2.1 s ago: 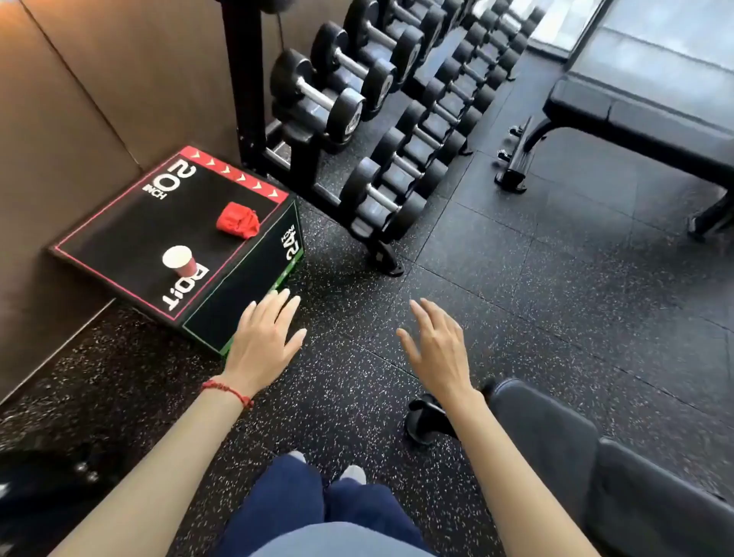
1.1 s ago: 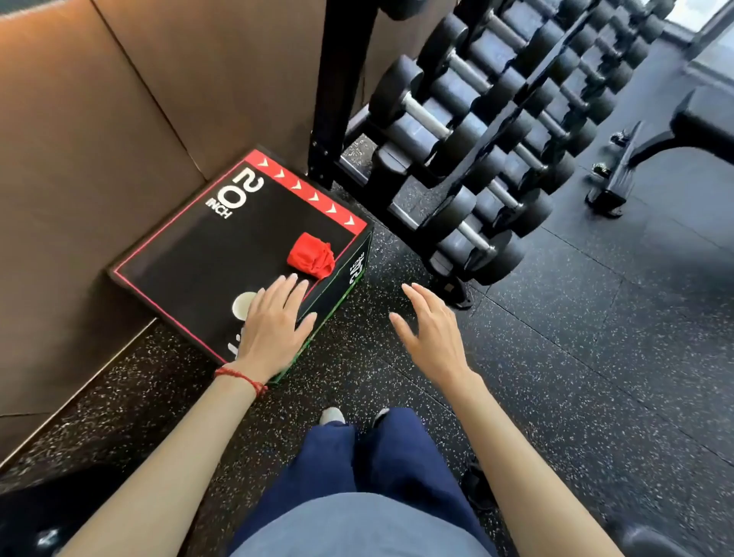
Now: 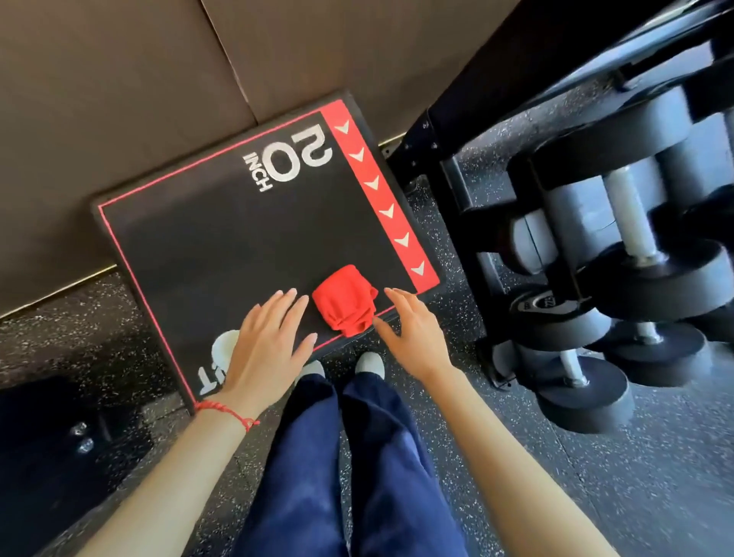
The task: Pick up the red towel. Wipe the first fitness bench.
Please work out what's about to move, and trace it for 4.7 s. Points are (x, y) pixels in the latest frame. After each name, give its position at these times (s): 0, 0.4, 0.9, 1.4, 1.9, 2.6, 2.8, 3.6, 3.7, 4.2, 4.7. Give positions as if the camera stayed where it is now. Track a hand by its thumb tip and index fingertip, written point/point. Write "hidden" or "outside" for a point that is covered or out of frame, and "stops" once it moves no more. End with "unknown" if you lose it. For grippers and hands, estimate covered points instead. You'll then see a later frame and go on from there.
red towel: (345, 300) (345, 300) (342, 299) (346, 313) (367, 326) (367, 325) (366, 325) (384, 365) (392, 377) (452, 495) outside
left hand: (310, 332)/(299, 309) (317, 310)/(308, 293) (318, 308)/(309, 293) (320, 304)/(311, 291) (334, 316)/(329, 297) (339, 318)/(333, 299) (337, 317)/(331, 299) (351, 357)/(350, 332) (359, 368)/(358, 342) (420, 471)/(425, 436) outside
right hand: (376, 318)/(387, 287) (357, 294)/(366, 270) (345, 290)/(349, 260) (353, 307)/(368, 289) (378, 326)/(396, 315) (372, 319)/(391, 316) (370, 323)/(385, 318) (388, 364)/(407, 359) (396, 377)/(417, 371) (457, 497)/(480, 499) outside

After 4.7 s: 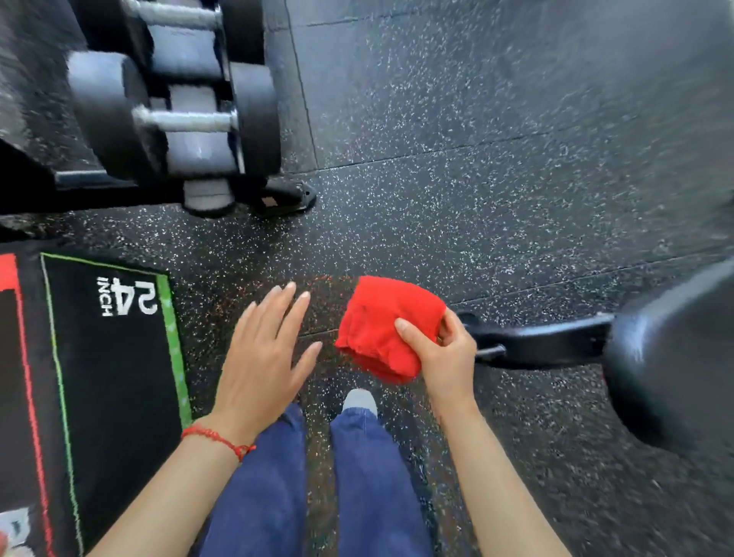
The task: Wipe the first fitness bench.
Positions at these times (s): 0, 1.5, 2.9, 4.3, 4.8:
red towel: (389, 326) outside (718, 403) outside outside
left hand: (316, 338)/(301, 296) (677, 408)/(664, 354) (674, 371)/(657, 333) (659, 374)/(655, 333) (689, 366)/(675, 327)
right hand: (395, 322)/(414, 304) outside (724, 382)/(731, 366) outside outside

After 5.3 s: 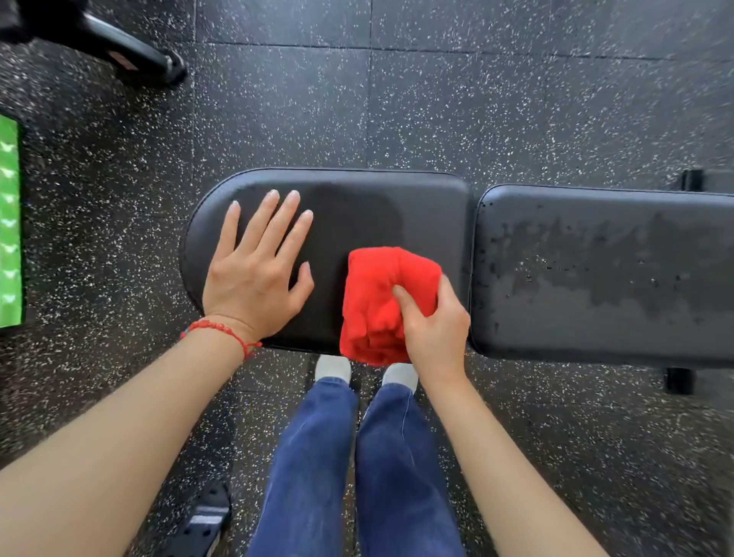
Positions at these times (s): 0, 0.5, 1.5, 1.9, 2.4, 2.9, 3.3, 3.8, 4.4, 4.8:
red towel: (387, 303) (390, 312) (534, 308) (505, 303) (498, 253) (503, 304) (515, 255) (535, 290) (551, 215) (578, 326)
left hand: (300, 253)/(300, 207) (300, 252)/(299, 207) (450, 262)/(453, 222) (441, 264)/(439, 224) (442, 262)/(439, 222) (444, 263)/(440, 223) (442, 262)/(440, 227) (467, 257)/(464, 226) (476, 252)/(472, 220) (523, 265)/(515, 230)
right hand: (393, 286)/(407, 281) (400, 283)/(413, 270) (542, 291)/(553, 285) (514, 281)/(535, 272) (509, 230)/(531, 221) (513, 287)/(532, 282) (527, 230)/(545, 222) (549, 270)/(558, 273) (570, 188)/(579, 185) (593, 308)/(592, 308)

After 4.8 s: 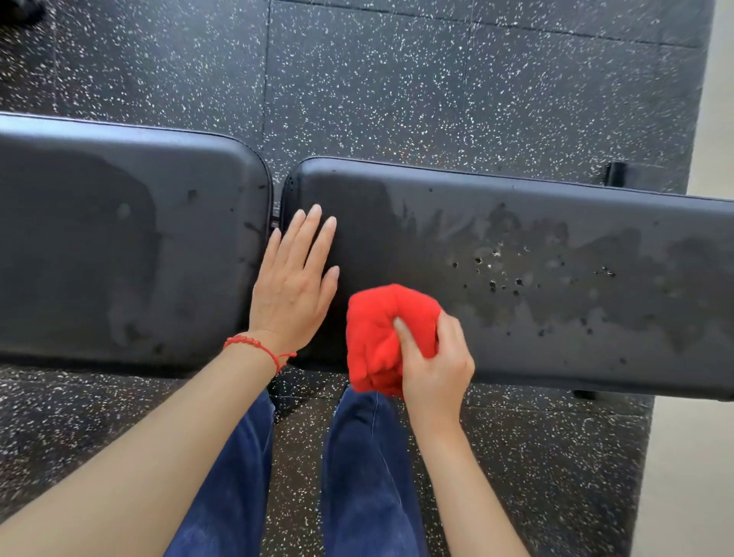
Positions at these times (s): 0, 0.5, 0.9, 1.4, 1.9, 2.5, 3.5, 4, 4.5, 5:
red towel: (388, 336) (409, 208) (419, 317) (449, 246) (462, 334) (481, 233) (507, 259) (520, 330) (551, 275) (574, 314)
left hand: (330, 259)/(326, 214) (348, 265)/(339, 221) (347, 265)/(338, 220) (376, 263)/(370, 222) (401, 262)/(396, 217) (402, 261)/(397, 218) (402, 261)/(397, 218) (453, 283)/(452, 240) (456, 283)/(455, 239) (463, 279)/(459, 240)
right hand: (399, 316)/(415, 315) (421, 177)/(445, 168) (434, 297)/(447, 304) (465, 217)/(484, 208) (480, 315)/(489, 324) (498, 205)/(516, 203) (528, 237)/(538, 246) (540, 305)/(546, 310) (573, 254)/(579, 263) (599, 287)/(597, 289)

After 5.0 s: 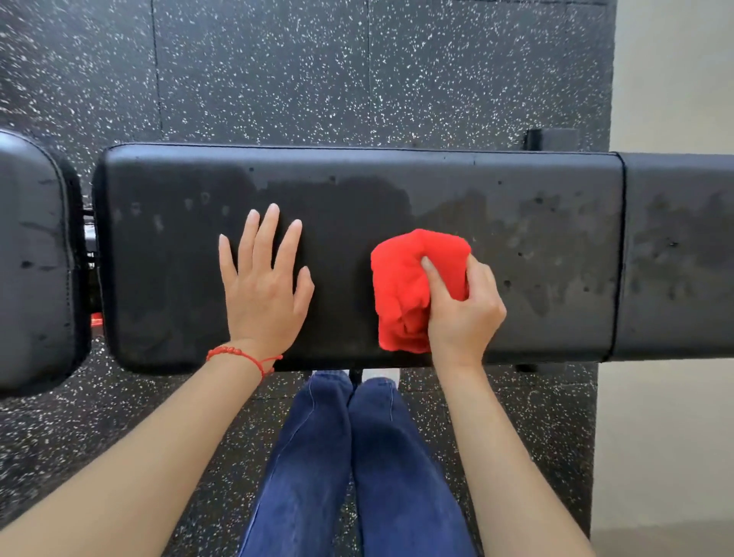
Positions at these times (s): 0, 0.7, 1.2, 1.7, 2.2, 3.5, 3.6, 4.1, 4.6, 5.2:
red towel: (415, 287) (455, 339) (490, 179) (507, 328) (533, 197) (569, 180) (570, 177) (590, 323) (625, 180) (663, 315)
left hand: (299, 261)/(293, 220) (379, 263)/(370, 214) (380, 260)/(371, 212) (419, 259)/(410, 213) (458, 257)/(454, 213) (458, 255)/(455, 211) (476, 254)/(474, 209) (528, 262)/(530, 220) (532, 259)/(531, 218) (578, 260)/(579, 215)
right hand: (429, 255)/(442, 258) (470, 316)/(481, 331) (512, 140)/(519, 146) (528, 306)/(533, 323) (556, 159)/(568, 158) (596, 140)/(607, 136) (598, 139)/(611, 134) (609, 301)/(613, 313) (654, 142)/(662, 138) (686, 285)/(678, 291)

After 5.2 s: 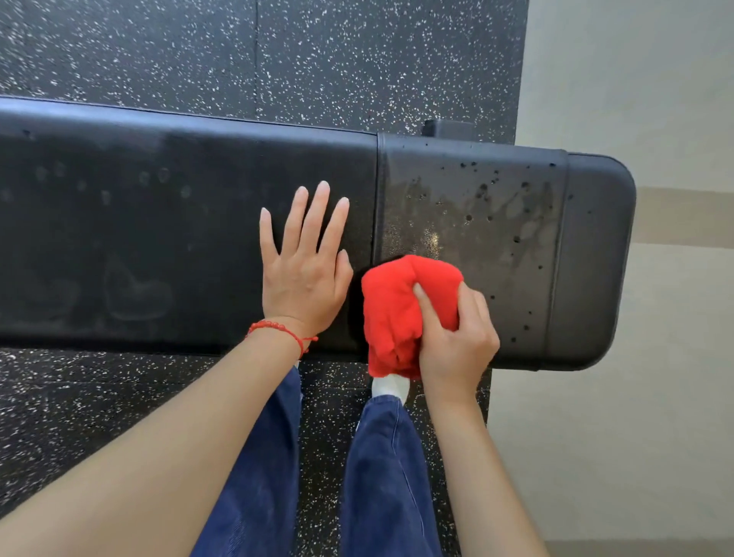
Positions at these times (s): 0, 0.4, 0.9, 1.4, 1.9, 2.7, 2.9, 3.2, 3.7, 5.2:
red towel: (407, 315) (429, 150) (445, 321) (479, 212) (493, 252) (538, 183) (540, 183) (534, 337) (576, 184) (457, 386)
left hand: (336, 248)/(338, 198) (338, 246)/(338, 199) (349, 240)/(344, 194) (399, 245)/(401, 198) (399, 243)/(400, 196) (446, 258)/(447, 209) (445, 257)/(447, 209) (445, 256)/(448, 208) (448, 256)/(448, 209) (322, 322)/(318, 286)
right hand: (423, 282)/(434, 290) (447, 106)/(466, 108) (465, 298)/(473, 313) (500, 173)/(513, 178) (519, 226)/(525, 233) (569, 144)/(579, 144) (573, 148)/(582, 149) (558, 318)/(558, 328) (613, 144)/(610, 155) (479, 393)/(495, 365)

